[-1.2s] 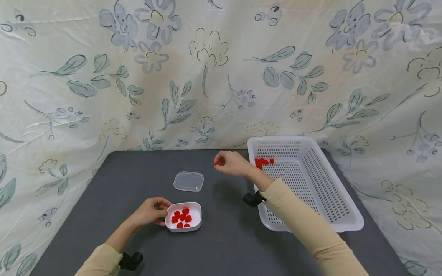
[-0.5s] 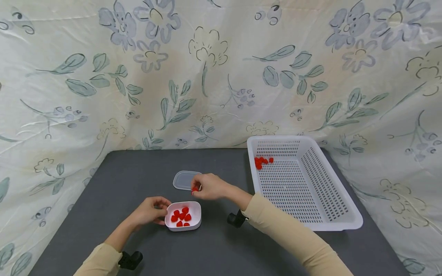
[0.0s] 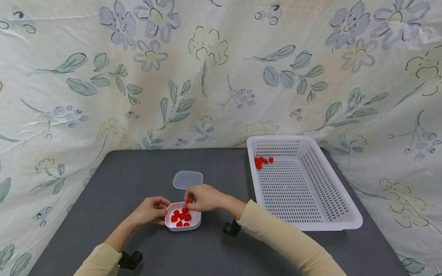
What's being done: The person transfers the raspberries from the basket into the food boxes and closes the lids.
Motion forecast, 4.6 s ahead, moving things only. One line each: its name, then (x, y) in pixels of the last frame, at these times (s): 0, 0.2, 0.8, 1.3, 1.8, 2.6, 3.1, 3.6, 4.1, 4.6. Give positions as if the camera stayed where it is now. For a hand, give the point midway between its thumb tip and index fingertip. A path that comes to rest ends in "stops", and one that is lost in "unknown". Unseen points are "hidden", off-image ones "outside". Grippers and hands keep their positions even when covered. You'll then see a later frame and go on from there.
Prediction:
red raspberry: (189, 201) (190, 221) stops
right hand: (188, 205) (187, 206) (189, 194) (206, 164) (235, 144) (260, 155) (263, 167) stops

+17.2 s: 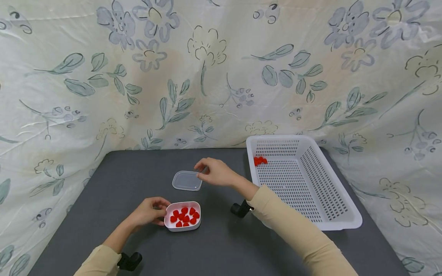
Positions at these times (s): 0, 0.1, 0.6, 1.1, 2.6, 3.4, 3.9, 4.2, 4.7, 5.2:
red raspberry: (264, 161) (264, 161) (264, 161) hidden (266, 160) (265, 161) (265, 158) (265, 156) (260, 150) (249, 147)
right hand: (198, 174) (202, 168) (225, 147) (246, 142) (267, 160) (267, 165) (268, 162) (268, 159) (263, 153) (251, 149)

